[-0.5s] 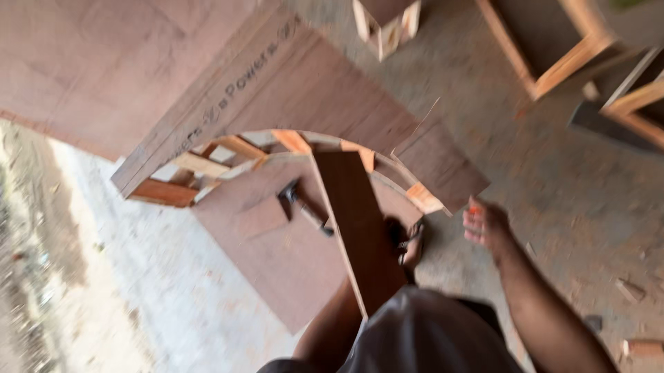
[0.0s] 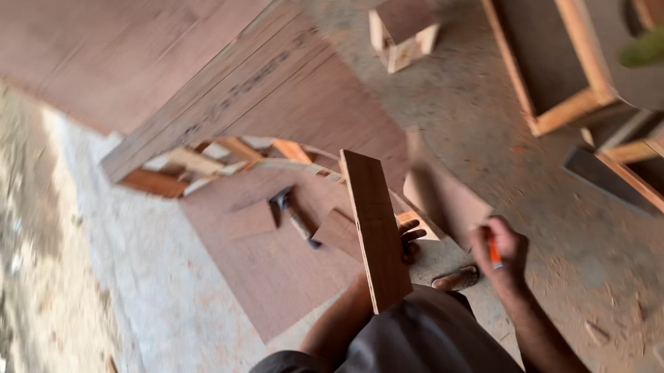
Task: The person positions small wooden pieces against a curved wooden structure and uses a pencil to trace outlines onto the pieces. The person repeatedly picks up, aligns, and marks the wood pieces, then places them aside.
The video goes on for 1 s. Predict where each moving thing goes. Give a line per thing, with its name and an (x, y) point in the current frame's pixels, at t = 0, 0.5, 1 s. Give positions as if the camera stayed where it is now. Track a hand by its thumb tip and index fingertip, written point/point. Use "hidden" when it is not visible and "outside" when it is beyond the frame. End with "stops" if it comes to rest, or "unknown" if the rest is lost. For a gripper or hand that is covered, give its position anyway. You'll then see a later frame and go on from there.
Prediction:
rectangular plywood board: (375, 230) (400, 169) (434, 171)
plywood template with curved edge: (444, 195) (424, 231) (451, 247)
orange pencil: (494, 250) (516, 309) (530, 341)
left hand: (397, 230)/(416, 223) (449, 205)/(464, 215) (499, 221)/(502, 246)
right hand: (473, 235)/(478, 238) (493, 318)/(496, 296) (530, 340)/(507, 338)

